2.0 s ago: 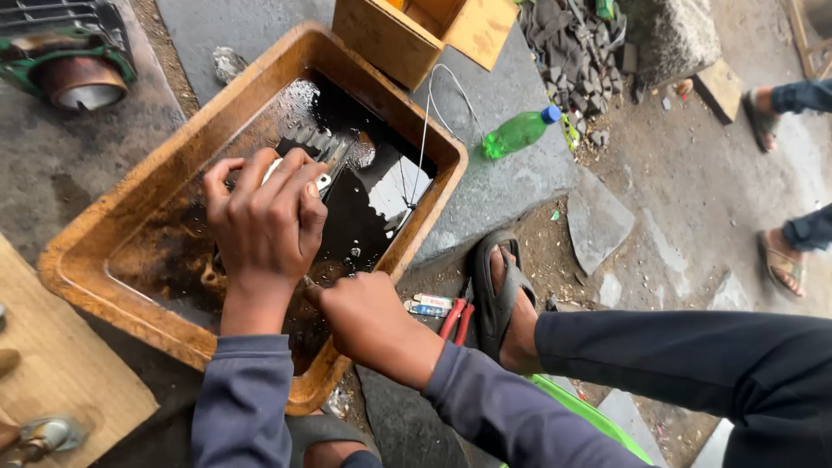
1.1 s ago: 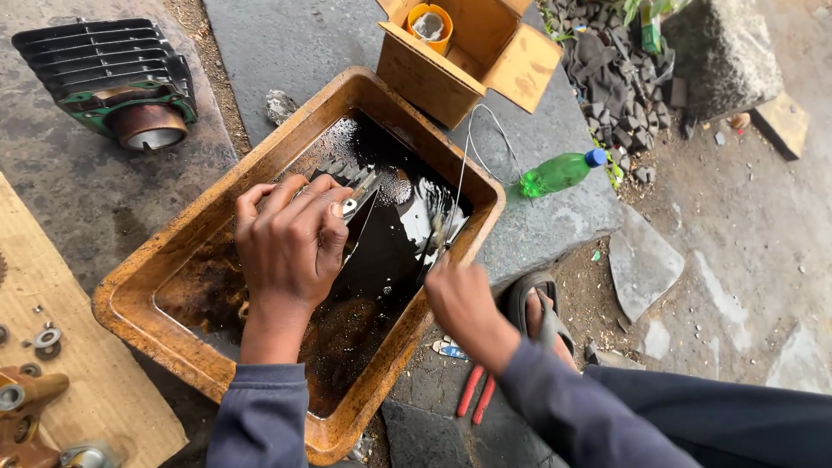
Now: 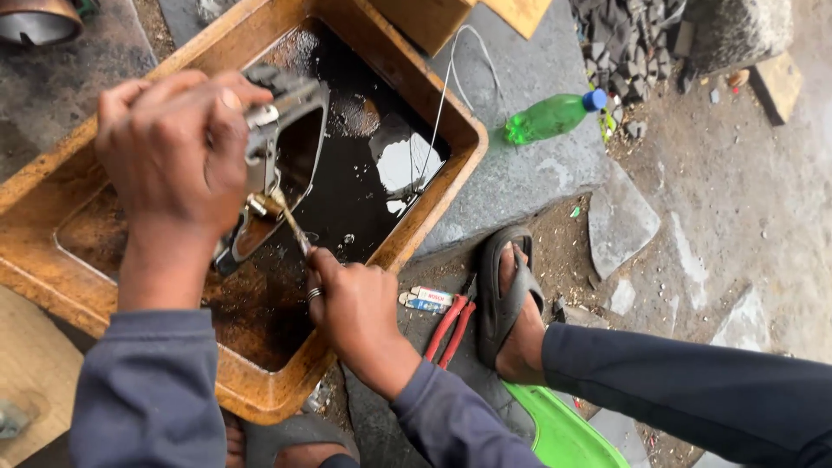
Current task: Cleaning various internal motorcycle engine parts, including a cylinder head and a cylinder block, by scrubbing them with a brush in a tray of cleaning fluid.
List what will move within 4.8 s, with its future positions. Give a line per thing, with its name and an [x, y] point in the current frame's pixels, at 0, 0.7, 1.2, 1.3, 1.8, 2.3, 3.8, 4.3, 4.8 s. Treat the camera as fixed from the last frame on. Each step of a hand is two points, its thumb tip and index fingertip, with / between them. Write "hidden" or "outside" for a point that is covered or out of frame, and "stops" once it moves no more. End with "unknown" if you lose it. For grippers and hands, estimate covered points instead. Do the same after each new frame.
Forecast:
finned metal cylinder head: [273, 162] [262, 146] [286, 136] [285, 136] [273, 128] [255, 127] [277, 148] [278, 180] [266, 176]
dirty toothbrush: [299, 234] [294, 285] [317, 252] [317, 237] [311, 257] [297, 256] [327, 239] [326, 252] [312, 254]
left hand: [228, 78]/[259, 93] [249, 100]/[274, 110] [262, 106]/[282, 118] [260, 97]/[278, 108] [257, 100]/[276, 104] [255, 101]/[272, 108] [280, 133]/[278, 116] [218, 272]/[291, 119] [219, 242]/[287, 111]
right hand: [318, 280]/[313, 255] [348, 357]/[314, 304] [348, 283]/[338, 263] [360, 269]/[337, 243] [353, 286]/[347, 256] [317, 269]/[299, 245] [340, 269]/[320, 238] [333, 267]/[323, 243] [325, 268]/[304, 227]

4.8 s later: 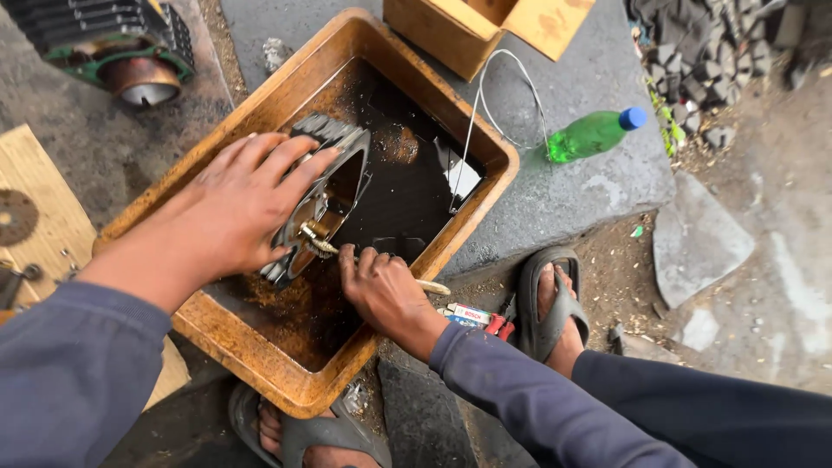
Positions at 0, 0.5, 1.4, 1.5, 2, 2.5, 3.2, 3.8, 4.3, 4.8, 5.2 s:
finned metal cylinder head: [316, 198] [306, 201] [326, 208] [327, 207] [320, 205] [324, 203] [319, 201] [266, 200] [268, 261] [272, 269] [268, 275]
dirty toothbrush: [358, 261] [350, 271] [358, 271] [351, 284] [343, 292] [352, 273] [320, 290] [408, 223] [445, 180] [335, 316] [338, 309]
left hand: [281, 248]/[332, 147] [284, 237]/[333, 143] [291, 238]/[335, 154] [295, 242]/[337, 157] [286, 242]/[330, 155] [287, 248]/[333, 154] [274, 258]/[317, 155] [211, 260]/[228, 137] [246, 335]/[197, 222] [287, 324]/[190, 270] [292, 323]/[199, 276]
right hand: [367, 275]/[352, 238] [360, 284]/[337, 246] [360, 271]/[350, 248] [352, 285]/[342, 256] [341, 284]/[333, 263] [354, 270]/[355, 265] [324, 301]/[321, 283] [407, 265]/[400, 225] [457, 190]/[453, 187] [353, 352]/[339, 316] [360, 332]/[345, 311]

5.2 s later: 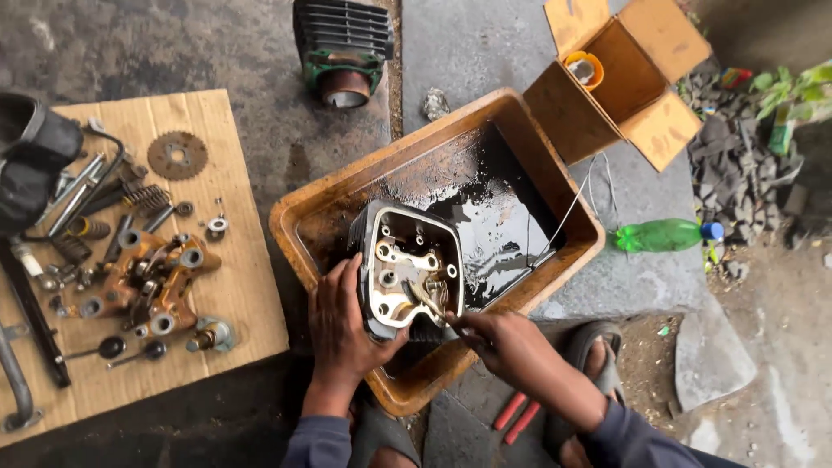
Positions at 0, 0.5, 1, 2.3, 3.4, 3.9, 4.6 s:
dirty toothbrush: [445, 316] [445, 296] [439, 303] [433, 286] [428, 284] [428, 286] [437, 286]
right hand: [463, 339]/[449, 320] [462, 313]/[444, 300] [484, 324]/[441, 296] [476, 325]/[440, 286] [442, 318]/[429, 286] [444, 318]/[429, 283] [486, 297]/[440, 283]

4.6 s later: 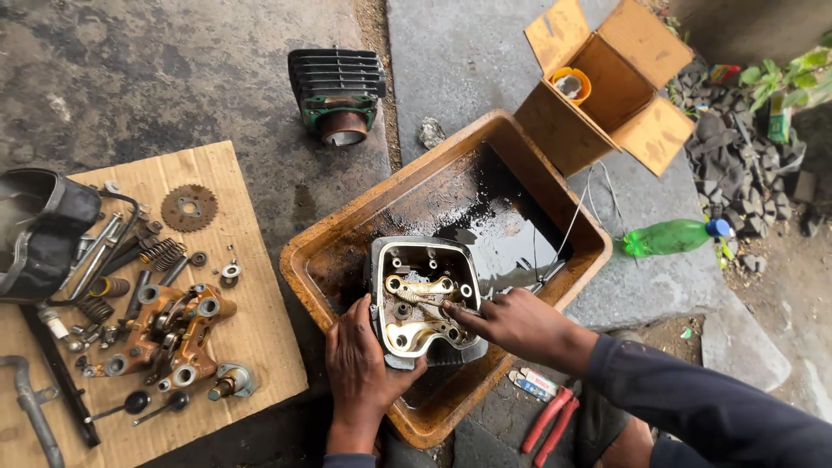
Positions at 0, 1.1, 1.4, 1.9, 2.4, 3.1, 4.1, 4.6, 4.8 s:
dirty toothbrush: [442, 308] [476, 328] [467, 340] [469, 338] [457, 315] [522, 298] [433, 369] [421, 373] [404, 329]
right hand: [491, 315]/[445, 305] [529, 331]/[480, 321] [520, 368]/[472, 332] [515, 369]/[470, 329] [496, 350]/[463, 313] [531, 326]/[522, 293] [451, 394]/[445, 369] [445, 416]/[431, 385] [427, 384]/[418, 342]

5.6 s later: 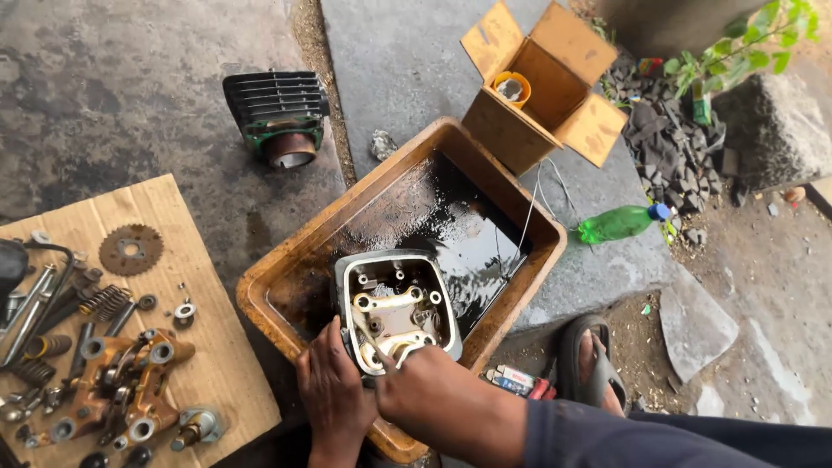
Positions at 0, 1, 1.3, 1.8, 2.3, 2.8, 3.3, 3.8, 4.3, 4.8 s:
dirty toothbrush: [383, 358] [385, 343] [417, 352] [441, 330] [444, 335] [415, 327] [447, 345] [453, 342] [417, 321] [401, 319]
left hand: [393, 361]/[331, 316] [410, 369]/[337, 312] [405, 365]/[338, 312] [402, 367]/[336, 312] [400, 372]/[332, 313] [398, 372]/[333, 312] [398, 368]/[332, 310] [400, 369]/[334, 308] stops
right hand: [408, 398]/[408, 392] [425, 371]/[415, 356] [462, 372]/[448, 353] [492, 334]/[461, 328] [495, 344]/[471, 339] [475, 350]/[429, 325] [491, 359]/[466, 348] [495, 358]/[470, 348] [459, 344]/[419, 322] [449, 352]/[419, 327]

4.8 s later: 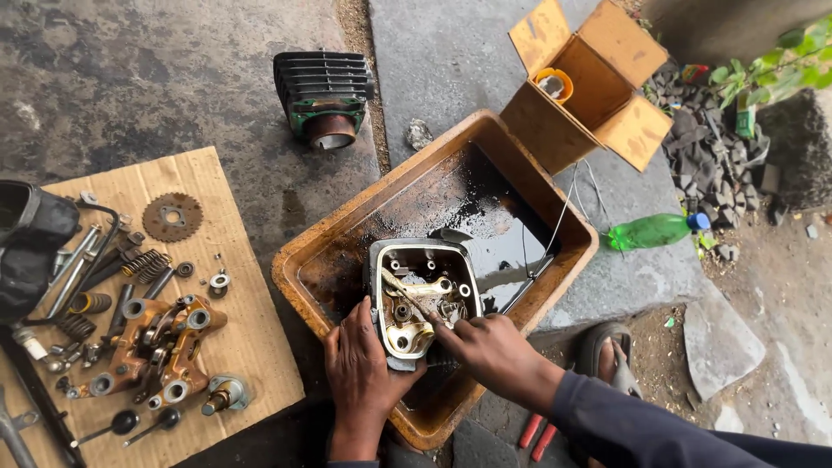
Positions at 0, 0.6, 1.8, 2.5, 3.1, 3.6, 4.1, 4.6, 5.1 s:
finned metal cylinder head: [424, 299] [426, 303] [416, 302] [416, 296] [453, 239] [461, 237] [469, 241] [459, 250] [452, 237]
dirty toothbrush: [424, 309] [460, 329] [484, 345] [551, 320] [505, 338] [453, 323] [448, 326] [478, 299] [461, 303]
left hand: [424, 361]/[364, 297] [423, 362]/[363, 299] [413, 364]/[355, 300] [441, 365]/[401, 280] [428, 245]/[484, 213] [414, 252]/[496, 223] [460, 232]/[506, 210] [441, 241]/[500, 218] [403, 258]/[428, 216]
right hand: [470, 346]/[441, 319] [509, 324]/[482, 325] [545, 377]/[504, 343] [577, 353]/[556, 316] [516, 349]/[513, 325] [487, 352]/[472, 328] [465, 354]/[462, 334] [503, 326]/[491, 297] [489, 333]/[471, 300]

